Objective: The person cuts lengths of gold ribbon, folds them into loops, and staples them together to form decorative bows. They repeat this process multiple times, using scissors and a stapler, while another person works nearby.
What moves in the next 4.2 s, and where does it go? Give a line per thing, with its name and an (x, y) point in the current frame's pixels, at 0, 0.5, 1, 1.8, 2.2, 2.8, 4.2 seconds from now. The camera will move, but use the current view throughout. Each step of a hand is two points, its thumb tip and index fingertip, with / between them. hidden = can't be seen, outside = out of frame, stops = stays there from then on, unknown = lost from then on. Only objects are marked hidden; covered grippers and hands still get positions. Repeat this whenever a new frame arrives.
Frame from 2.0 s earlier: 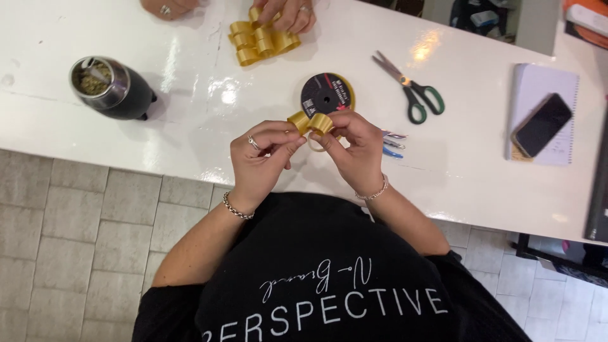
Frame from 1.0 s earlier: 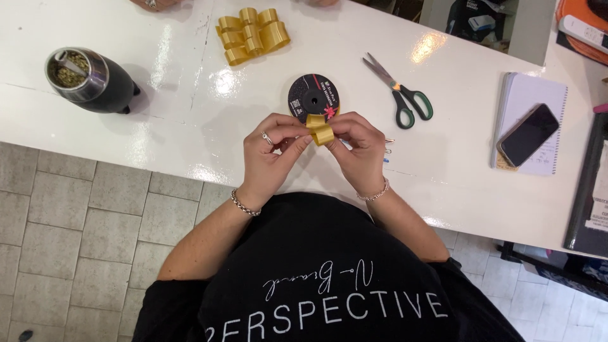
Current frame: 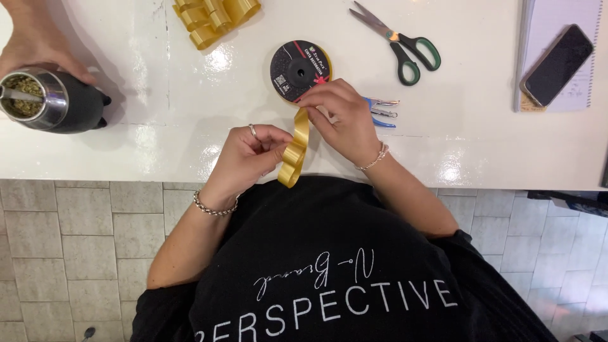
gold ribbon bow: (295, 152) (291, 138) (293, 140) (284, 155) (287, 158) hidden (282, 160)
mate cup with metal straw: (49, 101) (49, 101) (49, 101) (136, 99) (165, 117) (249, 218) (186, 100)
left hand: (292, 148)/(294, 141) (289, 128)/(290, 129) (289, 134)/(288, 129) (279, 153)/(281, 144) (280, 153)/(281, 144) (276, 154)/(273, 158) (280, 154)/(281, 147)
right hand: (307, 105)/(300, 102) (303, 131)/(305, 117) (303, 133)/(299, 119) (154, 142)/(71, 69) (167, 179)/(79, 69) (222, 295)/(203, 171) (174, 165)/(132, 50)

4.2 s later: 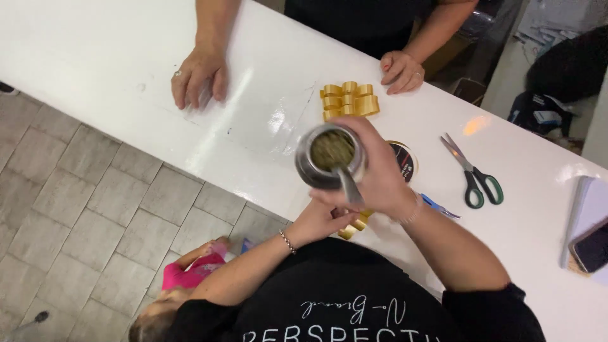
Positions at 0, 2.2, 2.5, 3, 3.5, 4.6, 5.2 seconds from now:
gold ribbon bow: (355, 224) (358, 224) (358, 222) (349, 212) (363, 226) (370, 219) (370, 231)
mate cup with metal straw: (331, 156) (301, 110) (301, 110) (301, 110) (301, 110) (301, 110) hidden
left hand: (356, 219)/(358, 214) (356, 218)/(359, 216) (357, 216)/(359, 215) (352, 214)/(354, 210) (361, 224)/(362, 217) (370, 215)/(367, 209) (367, 229)/(367, 219)

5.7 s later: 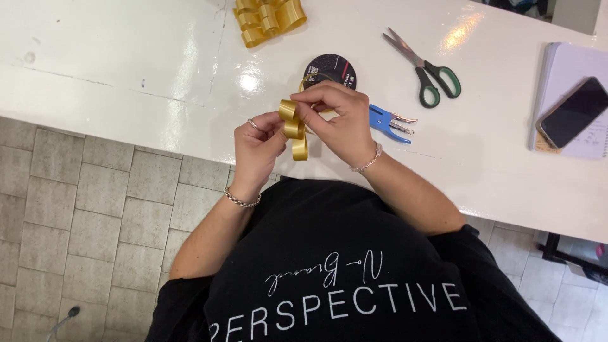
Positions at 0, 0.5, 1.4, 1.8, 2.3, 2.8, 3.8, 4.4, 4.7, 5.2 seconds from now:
gold ribbon bow: (295, 128) (291, 115) (276, 104) (264, 100) (270, 103) (271, 105) (283, 104) (295, 119) stops
green-handled scissors: (422, 66) (422, 66) (423, 67) (435, 76) (347, 172) (319, 146) (428, 83) stops
blue stapler: (388, 123) (388, 123) (388, 123) (388, 123) (388, 123) (388, 123) (382, 125) (330, 117) (326, 118) (324, 123)
left hand: (294, 125)/(291, 114) (290, 108)/(291, 103) (283, 106)/(280, 109) (270, 97)/(277, 98) (274, 95)/(282, 99) (278, 99)/(282, 103) (286, 101)/(286, 97) (293, 112)/(294, 108) (296, 111)/(296, 107) (299, 119)/(295, 111)
right hand: (293, 104)/(292, 99) (303, 116)/(300, 103) (428, 88)/(442, 69) (443, 99)/(452, 92) (359, 203)/(351, 196) (318, 173)/(317, 166) (375, 135)/(391, 116) (314, 130)/(329, 103) (308, 130)/(328, 104) (309, 140)/(339, 111)

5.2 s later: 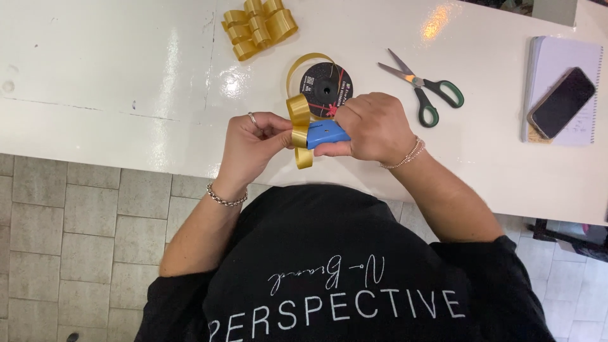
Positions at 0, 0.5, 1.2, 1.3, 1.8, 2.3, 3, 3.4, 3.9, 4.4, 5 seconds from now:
gold ribbon bow: (300, 135) (259, 88) (276, 52) (276, 53) (268, 48) stops
gold ribbon bow: hidden hidden hidden hidden hidden hidden (241, 166) (293, 175) (294, 173) (291, 154) (287, 143)
blue stapler: (327, 134) (362, 127) (379, 136) (380, 128) (390, 113) (397, 119) stops
left hand: (301, 132)/(296, 124) (262, 94)/(250, 77) (272, 63)/(264, 52) (279, 74)/(265, 56) (293, 68)/(294, 61) (283, 119)/(297, 85) (194, 200)/(200, 198) (289, 182)/(291, 176) (303, 188)/(301, 186) (294, 180)/(289, 172) (286, 153)/(286, 156)
right hand: (313, 152)/(341, 120) (341, 140)/(358, 119) (364, 140)/(378, 127) (363, 135)/(385, 116) (379, 116)/(398, 104) (324, 125)/(327, 91) (320, 113)/(338, 86) (294, 172)/(290, 155) (299, 163)/(291, 156) (292, 162)/(299, 143) (292, 154)/(288, 152)

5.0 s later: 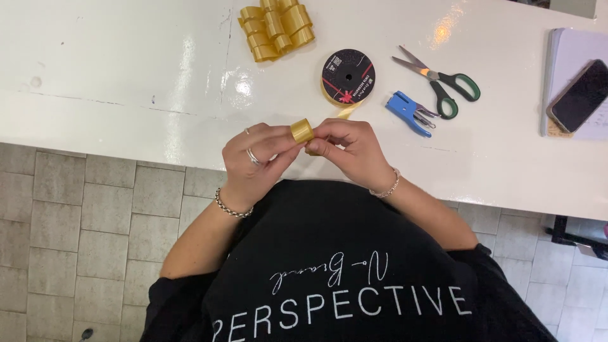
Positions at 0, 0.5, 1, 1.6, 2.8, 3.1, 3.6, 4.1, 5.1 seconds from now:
gold ribbon bow: (302, 131) (310, 135) (312, 131) (314, 125) (328, 117) (345, 108) (331, 133) (324, 140) (314, 139)
left hand: (302, 141)/(302, 143) (304, 140)/(304, 144) (309, 138)/(305, 143) (306, 129)/(307, 128) (322, 120)/(320, 119) (338, 114)/(336, 113) (327, 126)/(329, 126) (309, 132)/(314, 129) (318, 138)/(318, 126)
right hand: (307, 144)/(303, 141) (312, 146)/(315, 139) (315, 147)/(315, 129) (313, 148)/(313, 114) (327, 128)/(334, 122) (341, 120)/(350, 110) (339, 132)/(337, 128) (340, 139)/(336, 137) (338, 119)/(338, 116)

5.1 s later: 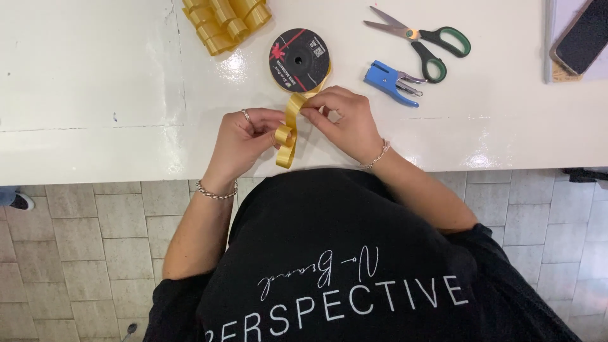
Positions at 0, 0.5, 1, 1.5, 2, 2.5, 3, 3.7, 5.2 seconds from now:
gold ribbon bow: (285, 135) (294, 123) (297, 118) (279, 110) (261, 118) (261, 131) (262, 132) (262, 109) (258, 133)
green-handled scissors: (418, 37) (418, 37) (418, 37) (418, 37) (427, 43) (334, 159) (310, 146) (449, 40) (445, 52)
blue stapler: (391, 83) (391, 83) (391, 83) (391, 83) (391, 83) (391, 83) (391, 83) (391, 83) (279, 136)
left hand: (289, 133)/(288, 119) (292, 120)/(294, 112) (297, 116)/(292, 109) (278, 111)/(277, 105) (268, 118)/(262, 118) (275, 123)/(271, 123) (273, 124)/(270, 121) (259, 112)/(257, 107) (257, 131)/(250, 124)
right hand: (307, 109)/(306, 105) (302, 110)/(300, 103) (305, 111)/(303, 107) (363, 73)/(366, 58) (449, 67)/(449, 56) (350, 179)/(349, 180) (326, 169)/(330, 174) (439, 76)/(463, 59) (272, 146)/(289, 109)

